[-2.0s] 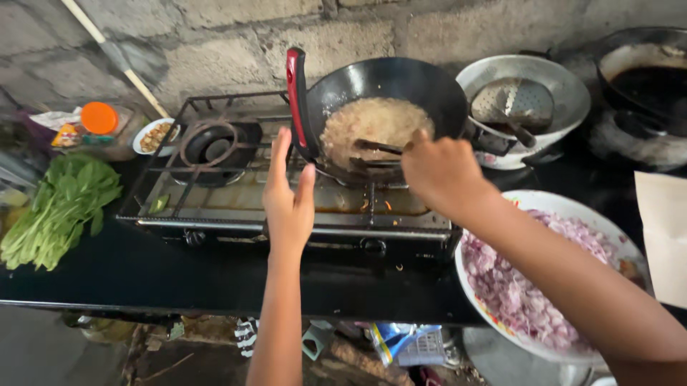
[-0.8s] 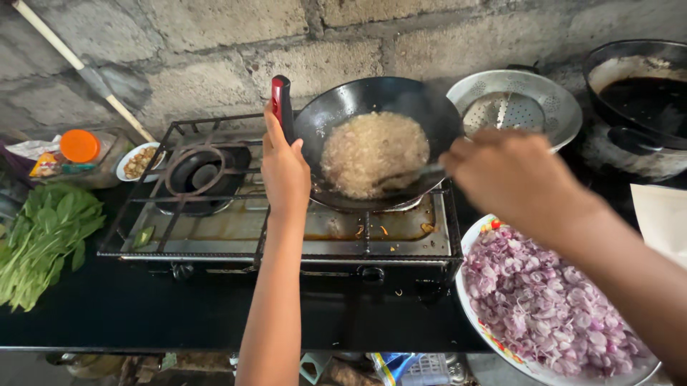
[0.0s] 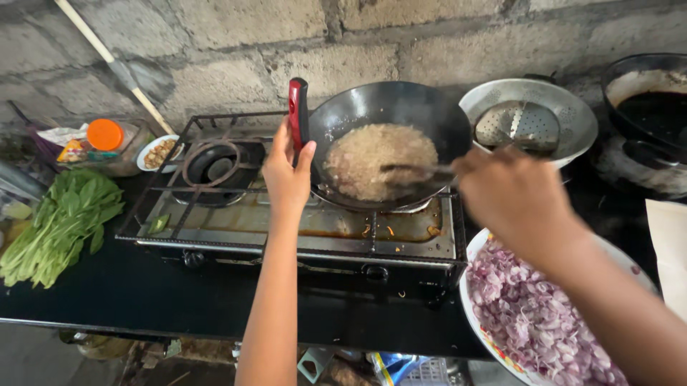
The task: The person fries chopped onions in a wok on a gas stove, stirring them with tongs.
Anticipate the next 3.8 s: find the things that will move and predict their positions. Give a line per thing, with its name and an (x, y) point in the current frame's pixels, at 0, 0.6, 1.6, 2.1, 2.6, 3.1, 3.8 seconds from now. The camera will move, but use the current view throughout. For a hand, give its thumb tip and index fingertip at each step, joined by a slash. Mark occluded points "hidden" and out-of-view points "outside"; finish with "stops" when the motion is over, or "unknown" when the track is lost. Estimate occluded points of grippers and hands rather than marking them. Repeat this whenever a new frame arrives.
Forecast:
metal tongs with black tips: (427, 173) (422, 141) (429, 151) (404, 175) (393, 144) (387, 162) (382, 145)
left hand: (311, 144)/(287, 117) (302, 152)/(283, 124) (306, 176)/(282, 141) (311, 175)/(290, 147) (310, 188)/(294, 152) (311, 184)/(290, 146) (311, 183)/(294, 143)
right hand: (478, 177)/(476, 176) (447, 148)/(448, 151) (441, 168)/(455, 168) (422, 181)/(431, 181) (406, 140)/(411, 142) (404, 152)/(412, 142) (393, 148)/(403, 147)

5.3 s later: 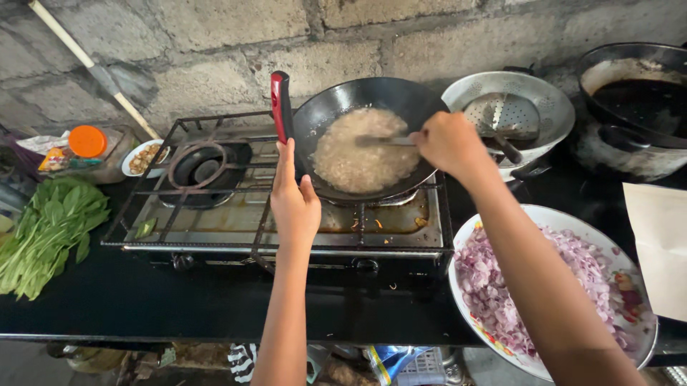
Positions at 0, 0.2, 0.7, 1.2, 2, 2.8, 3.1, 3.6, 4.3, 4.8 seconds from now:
metal tongs with black tips: (394, 142) (381, 144) (384, 140) (376, 166) (415, 168) (416, 140) (401, 137) (401, 115) (400, 166) (387, 129)
right hand: (413, 136)/(427, 138) (407, 136)/(414, 135) (401, 136)/(406, 133) (414, 176)/(409, 164) (430, 175)/(448, 159) (433, 144)/(447, 142) (410, 138)/(431, 133) (414, 113)/(439, 110) (430, 161)/(433, 152) (410, 139)/(414, 139)

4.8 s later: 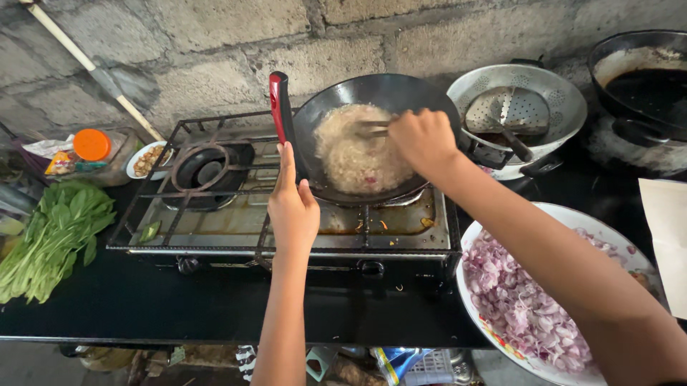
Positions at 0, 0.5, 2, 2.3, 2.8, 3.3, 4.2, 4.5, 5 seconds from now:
metal tongs with black tips: (379, 128) (400, 158) (407, 122) (373, 146) (389, 136) (367, 145) (357, 150) (331, 135) (348, 138)
left hand: (303, 182)/(284, 141) (302, 180)/(281, 143) (301, 177)/(280, 138) (297, 176)/(276, 136) (300, 175)/(280, 134) (301, 174)/(280, 132) (291, 174)/(269, 140) (292, 173)/(269, 141) (299, 170)/(280, 135)
right hand: (403, 135)/(406, 135) (421, 155)/(431, 146) (426, 120)/(437, 119) (401, 136)/(419, 135) (422, 134)/(423, 137) (383, 147)/(397, 138) (392, 154)/(395, 151) (361, 150)/(362, 150) (371, 142)/(378, 138)

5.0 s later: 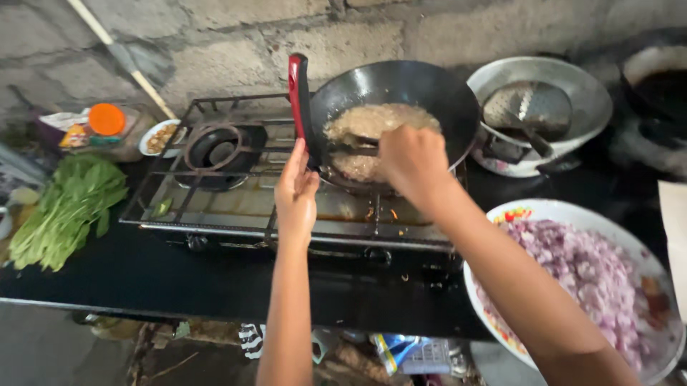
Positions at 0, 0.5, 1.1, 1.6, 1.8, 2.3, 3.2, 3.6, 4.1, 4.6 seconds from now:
metal tongs with black tips: (366, 146) (389, 143) (405, 161) (406, 187) (397, 196) (402, 165) (391, 188) (431, 162) (409, 179) (424, 165)
left hand: (317, 174)/(302, 140) (313, 158)/(299, 128) (327, 188)/(305, 155) (318, 214)/(296, 183) (322, 225)/(303, 195) (374, 247)/(358, 212) (375, 254)/(360, 220) (370, 250)/(354, 216) (363, 249)/(349, 214) (363, 254)/(351, 219)
right hand: (388, 151)/(394, 148) (402, 150)/(421, 148) (417, 170)/(434, 172) (412, 196)/(432, 202) (415, 206)/(433, 206) (413, 180)/(425, 183) (408, 191)/(422, 186) (437, 171)/(455, 169) (426, 187)/(443, 184) (429, 173)/(447, 172)

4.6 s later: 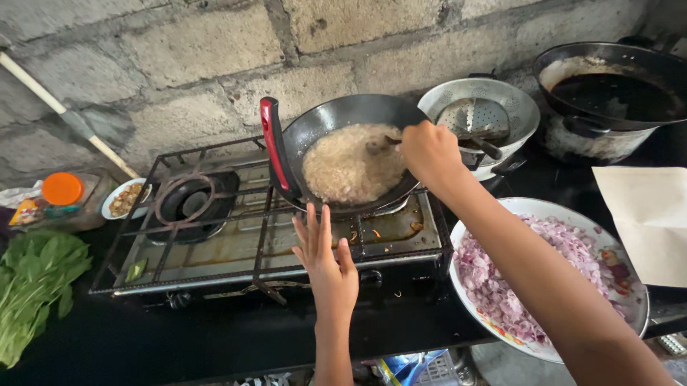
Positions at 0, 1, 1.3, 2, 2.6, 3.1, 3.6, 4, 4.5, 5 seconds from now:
metal tongs with black tips: (390, 143) (393, 177) (408, 143) (379, 180) (381, 150) (398, 176) (395, 144) (372, 177) (340, 188) (368, 157)
left hand: (342, 238)/(325, 206) (346, 237)/(333, 202) (349, 239)/(337, 206) (345, 239)/(333, 204) (341, 239)/(329, 205) (323, 235)/(294, 204) (329, 241)/(314, 209) (320, 238)/(305, 205) (315, 241)/(303, 208) (309, 239)/(296, 210)
right hand: (396, 151)/(413, 147) (416, 178)/(427, 177) (423, 150)/(434, 151) (396, 186)/(406, 180) (404, 157)/(406, 159) (413, 173)/(428, 171) (403, 145)/(420, 147) (391, 176)/(397, 170) (366, 198)/(364, 188) (391, 165)/(394, 165)

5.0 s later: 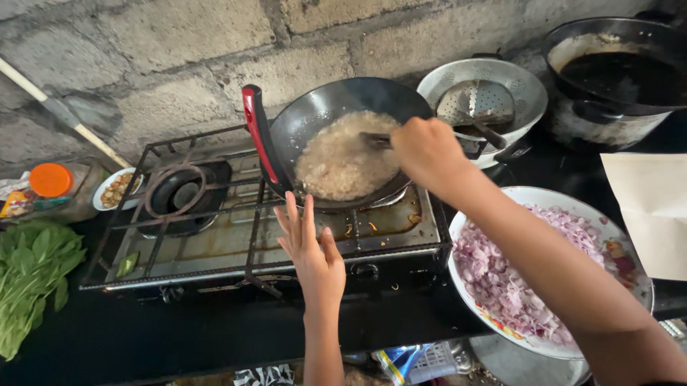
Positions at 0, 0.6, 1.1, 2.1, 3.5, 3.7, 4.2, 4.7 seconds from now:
metal tongs with black tips: (382, 140) (362, 178) (397, 127) (363, 181) (368, 168) (369, 147) (400, 144) (354, 181)
left hand: (325, 226)/(311, 196) (317, 221)/(305, 187) (316, 222)/(310, 191) (312, 226)/(306, 193) (317, 219)/(299, 184) (320, 218)/(307, 187) (325, 219)/(294, 189) (313, 208)/(289, 167)
right hand: (407, 149)/(409, 148) (399, 177)/(401, 172) (418, 127)/(424, 117) (385, 185)/(405, 176) (394, 158)/(406, 153) (388, 149)/(408, 146) (419, 141)/(440, 141) (381, 180)/(391, 176)

